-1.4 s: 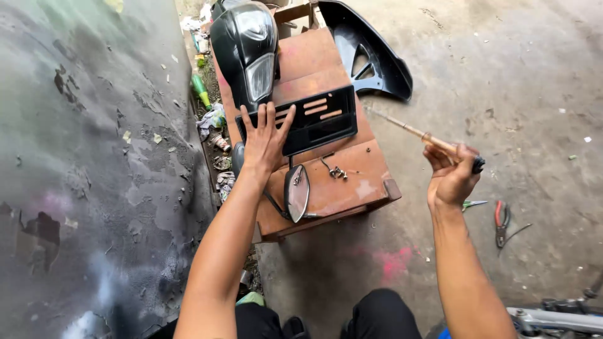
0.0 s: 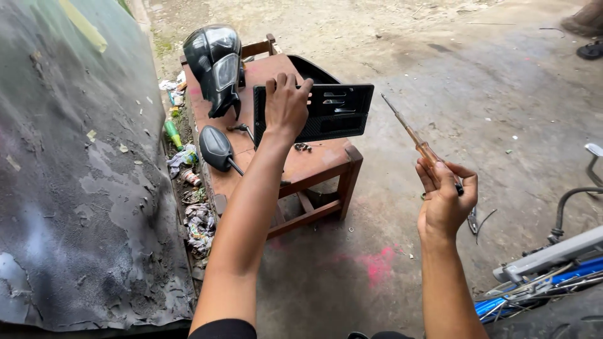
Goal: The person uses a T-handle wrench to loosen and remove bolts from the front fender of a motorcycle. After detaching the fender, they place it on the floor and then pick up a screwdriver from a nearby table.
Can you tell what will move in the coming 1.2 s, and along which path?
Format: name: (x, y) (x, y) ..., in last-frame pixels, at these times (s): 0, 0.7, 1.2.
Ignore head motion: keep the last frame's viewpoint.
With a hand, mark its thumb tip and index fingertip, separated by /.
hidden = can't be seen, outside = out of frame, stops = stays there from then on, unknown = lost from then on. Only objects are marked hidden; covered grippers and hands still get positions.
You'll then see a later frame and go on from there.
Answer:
black slotted license plate holder: (316, 113) (329, 128) (325, 121)
long screwdriver with amber handle: (423, 148) (414, 160) (433, 184)
left hand: (302, 91)/(309, 82) (315, 119)/(314, 108) (319, 119)/(320, 101)
right hand: (441, 163)/(451, 166) (420, 178)/(436, 173) (437, 209)/(445, 198)

